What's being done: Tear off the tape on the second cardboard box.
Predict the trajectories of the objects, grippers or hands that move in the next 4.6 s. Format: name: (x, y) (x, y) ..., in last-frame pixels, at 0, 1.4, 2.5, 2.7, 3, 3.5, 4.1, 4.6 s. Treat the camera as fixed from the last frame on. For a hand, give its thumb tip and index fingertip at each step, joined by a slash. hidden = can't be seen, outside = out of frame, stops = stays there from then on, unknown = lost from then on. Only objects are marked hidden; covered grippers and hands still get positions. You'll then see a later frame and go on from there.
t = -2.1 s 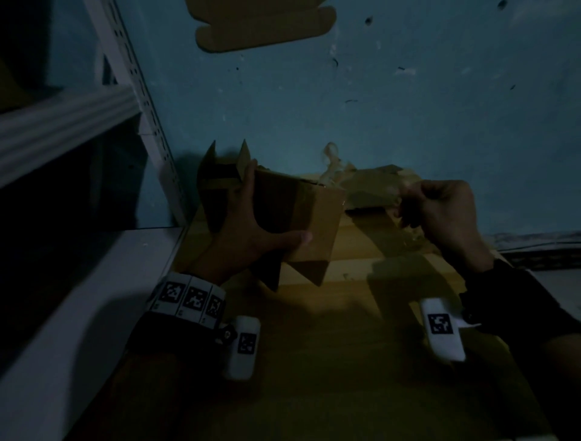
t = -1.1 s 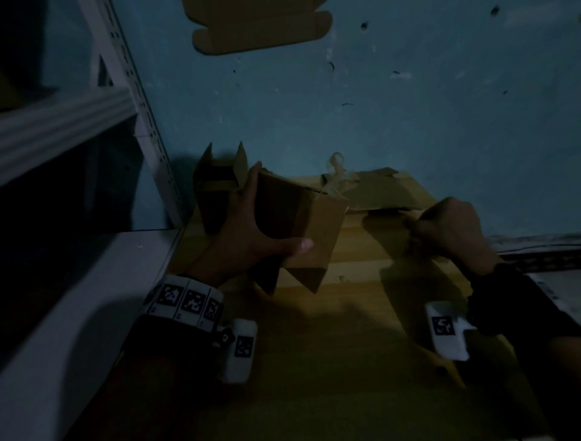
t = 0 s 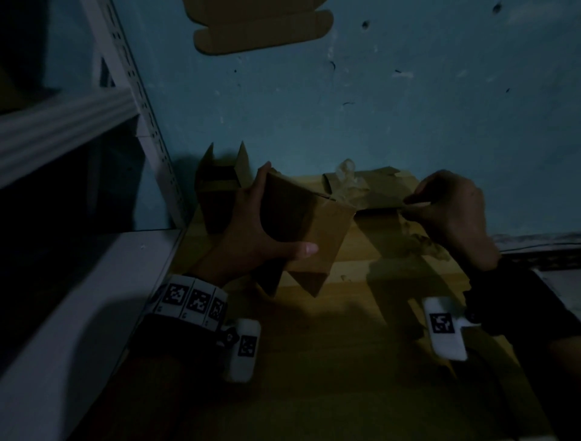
small brown cardboard box: (302, 231) (316, 230) (294, 226) (299, 228) (296, 228) (300, 225) (303, 222) (306, 222)
crumpled strip of clear tape: (347, 181) (363, 204) (342, 196) (340, 214) (341, 215) (355, 211) (361, 187) (369, 201)
left hand: (316, 250)/(267, 161) (333, 234)/(287, 168) (306, 224)/(273, 175) (317, 240)/(259, 171) (307, 237)/(263, 171) (303, 241)/(276, 177) (302, 228)/(284, 176) (303, 225)/(292, 187)
right hand: (401, 208)/(413, 198) (347, 197)/(374, 210) (362, 183)/(357, 198) (345, 196)/(358, 210) (355, 201)/(368, 203) (368, 200)/(386, 204) (338, 206)/(363, 197) (354, 206)/(372, 195)

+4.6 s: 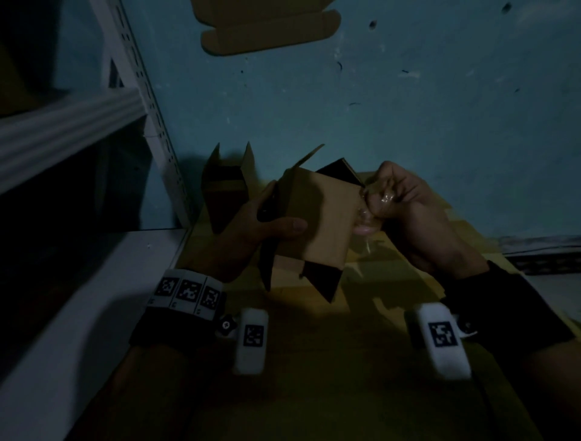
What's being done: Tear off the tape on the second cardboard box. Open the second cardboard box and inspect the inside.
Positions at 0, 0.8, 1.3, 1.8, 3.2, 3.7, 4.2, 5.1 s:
small brown cardboard box: (313, 223) (317, 212) (315, 209) (311, 218) stops
crumpled strip of clear tape: (377, 202) (371, 188) (363, 181) (400, 162) (424, 232) (431, 235) (438, 242) (440, 238)
left hand: (310, 226)/(299, 187) (298, 212)/(303, 205) (326, 224)/(301, 179) (305, 243)/(287, 182) (296, 245)/(279, 186) (298, 250)/(283, 187) (301, 247)/(285, 186) (297, 244)/(286, 190)
right hand: (361, 206)/(380, 196) (357, 200)/(364, 208) (351, 186)/(362, 186) (401, 169)/(400, 172) (423, 224)/(419, 225) (428, 216)/(428, 230) (430, 238)/(436, 231) (429, 196)/(435, 226)

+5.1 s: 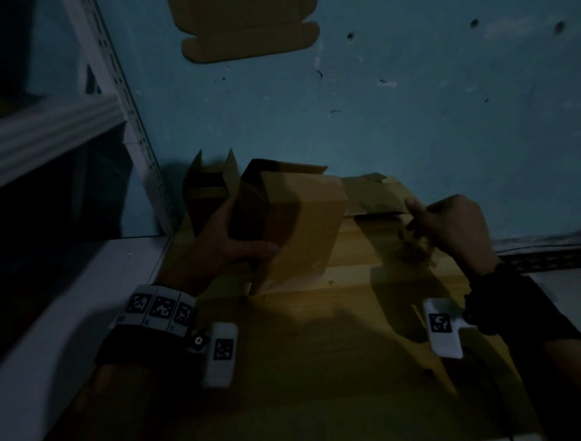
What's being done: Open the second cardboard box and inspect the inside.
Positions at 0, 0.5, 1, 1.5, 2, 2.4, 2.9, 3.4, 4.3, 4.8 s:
small brown cardboard box: (290, 225) (292, 210) (313, 228) (302, 226) (311, 223) (318, 221) (316, 222) (318, 210) (301, 230) (361, 181)
left hand: (276, 251)/(266, 197) (283, 262)/(265, 186) (295, 269)/(276, 173) (306, 235)/(263, 193) (275, 241)/(251, 192) (260, 212)/(249, 191) (269, 224)/(241, 195) (268, 202)/(273, 217) (272, 226)/(229, 190) (190, 192)/(181, 195)
right hand: (406, 201)/(412, 230) (405, 186)/(407, 188) (329, 220)/(344, 198) (319, 228)/(331, 196) (357, 207)/(343, 186) (374, 199)/(360, 184) (376, 187)/(367, 174) (382, 190)/(373, 168) (347, 213)/(350, 223) (390, 194)/(385, 191)

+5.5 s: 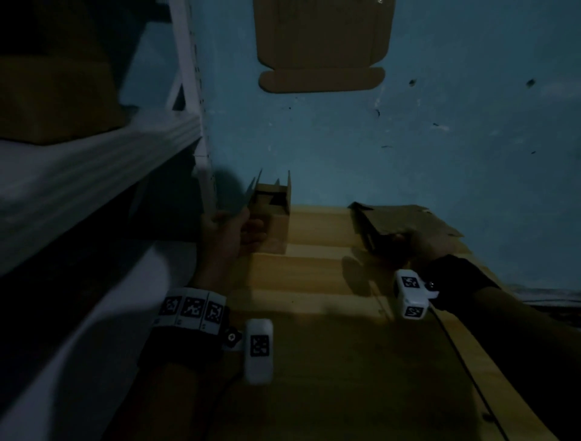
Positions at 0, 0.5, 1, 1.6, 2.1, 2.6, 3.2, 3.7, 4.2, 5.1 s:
small brown cardboard box: (270, 216) (270, 216) (274, 218) (346, 236) (363, 237) (371, 238) (362, 237) (364, 244) (364, 243) (359, 241)
strip of clear packing tape: hidden hidden hidden (360, 256) (391, 275) (397, 282) (386, 271) hidden hidden hidden
left hand: (244, 207)/(234, 209) (236, 209)/(226, 210) (236, 216)/(232, 216) (287, 223)/(276, 231) (349, 252)/(318, 243) (357, 260)/(337, 249) (347, 262)/(332, 253) (357, 276)/(324, 242) (356, 276)/(324, 239) (350, 276)/(322, 240)
right hand: (405, 226)/(410, 226) (346, 208)/(364, 197) (272, 230)/(284, 208) (378, 249)/(368, 243) (404, 253)/(407, 228) (388, 258)/(389, 238) (383, 267)/(386, 237) (387, 261)/(390, 234) (385, 261)/(390, 234) (388, 262)/(386, 233)

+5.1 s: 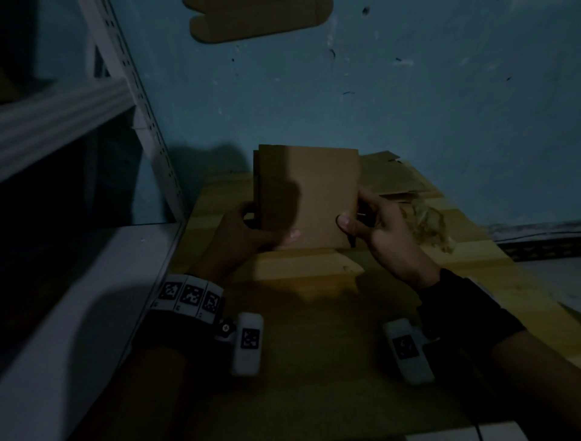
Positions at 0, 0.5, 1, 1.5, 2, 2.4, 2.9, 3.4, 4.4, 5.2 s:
small brown cardboard box: (307, 196) (313, 197) (306, 198) (309, 197) (305, 194) (300, 189) (297, 187) (280, 170) (277, 172) (278, 191)
strip of clear packing tape: hidden hidden (346, 226) (344, 229) (342, 231) (336, 228) (334, 227) (337, 214) (349, 205) (314, 220)
left hand: (297, 234)/(273, 201) (302, 228)/(277, 200) (295, 234)/(272, 202) (301, 231)/(277, 198) (291, 230)/(270, 200) (290, 226)/(264, 194) (289, 224)/(262, 187) (275, 208)/(265, 190) (267, 201)/(268, 196) (271, 190)/(269, 188)
right hand: (340, 214)/(338, 184) (335, 208)/(332, 200) (341, 222)/(333, 205) (332, 212)/(327, 220) (341, 223)/(331, 218) (342, 221)/(327, 216) (339, 211)/(347, 239) (348, 205)/(353, 222) (342, 203)/(348, 230) (320, 219)/(327, 232)

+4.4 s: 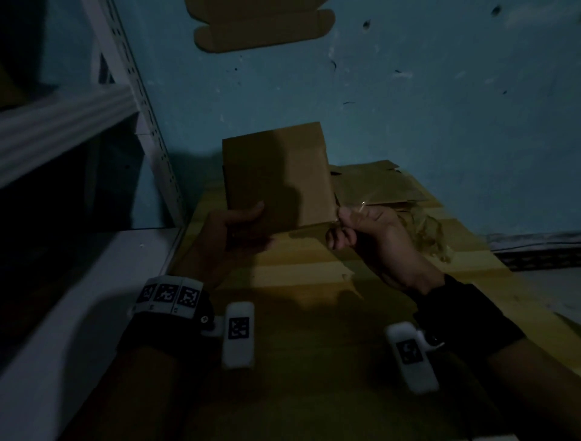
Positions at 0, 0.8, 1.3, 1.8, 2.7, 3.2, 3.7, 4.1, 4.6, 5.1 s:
small brown cardboard box: (278, 180) (279, 199) (279, 205) (282, 207) (265, 200) (275, 198) (275, 197) (262, 199) (272, 196) (285, 201)
strip of clear packing tape: (350, 214) (314, 228) (312, 237) (325, 231) (314, 224) (312, 231) (309, 233) (313, 220) (302, 239) (326, 227)
left hand: (268, 208)/(269, 203) (272, 198)/(270, 195) (284, 202)/(260, 189) (276, 200)/(277, 199) (278, 191)/(243, 186) (290, 191)/(240, 182) (298, 198)/(239, 183) (274, 191)/(238, 187) (299, 197)/(226, 183) (295, 196)/(260, 186)
right hand: (342, 212)/(348, 239) (320, 227)/(327, 240) (325, 230)/(337, 243) (341, 222)/(340, 236) (331, 218)/(333, 190) (298, 248)/(308, 230) (309, 229)/(314, 236) (326, 215)/(330, 213) (299, 250)/(306, 243) (328, 219)/(338, 220)

